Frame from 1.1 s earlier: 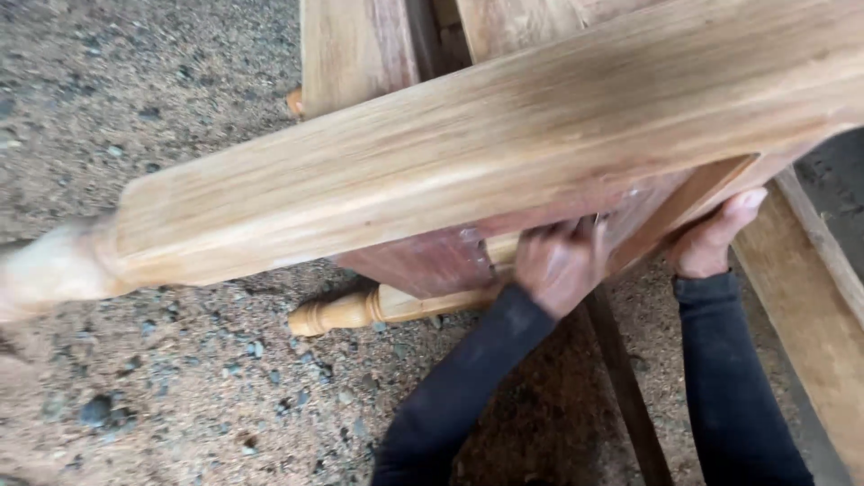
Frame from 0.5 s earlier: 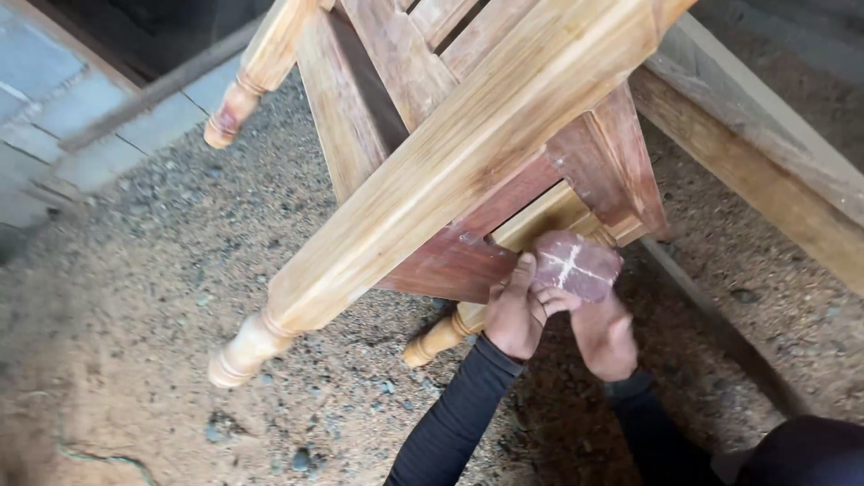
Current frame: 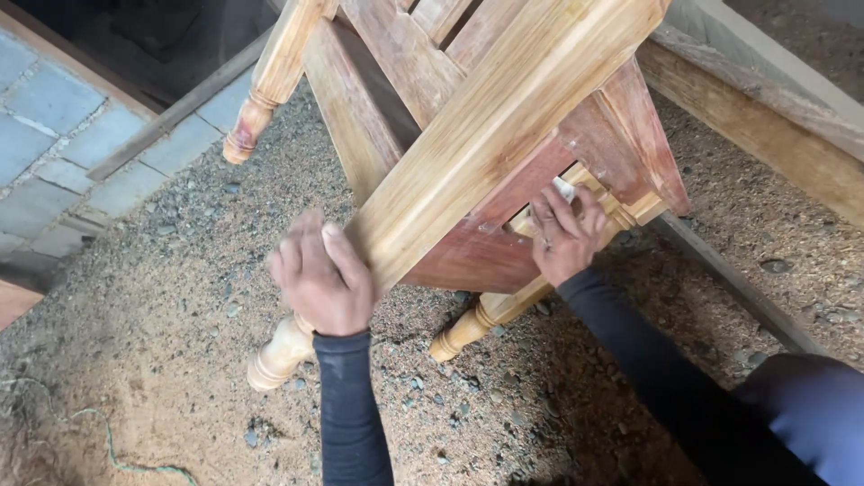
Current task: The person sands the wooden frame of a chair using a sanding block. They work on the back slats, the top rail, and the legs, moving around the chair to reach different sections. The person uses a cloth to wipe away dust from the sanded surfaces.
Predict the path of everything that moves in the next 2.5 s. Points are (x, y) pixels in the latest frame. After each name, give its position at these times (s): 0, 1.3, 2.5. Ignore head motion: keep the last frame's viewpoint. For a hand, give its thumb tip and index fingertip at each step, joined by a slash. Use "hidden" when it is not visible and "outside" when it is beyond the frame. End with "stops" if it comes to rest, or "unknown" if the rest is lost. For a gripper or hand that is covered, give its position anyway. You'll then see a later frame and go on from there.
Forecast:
reddish sandpaper piece: (563, 197) (524, 232) (516, 229)
left hand: (331, 230)/(327, 215) (351, 230)/(349, 217) (351, 232)/(341, 214)
right hand: (537, 216)/(539, 192) (516, 239)/(522, 232) (509, 235)/(511, 220)

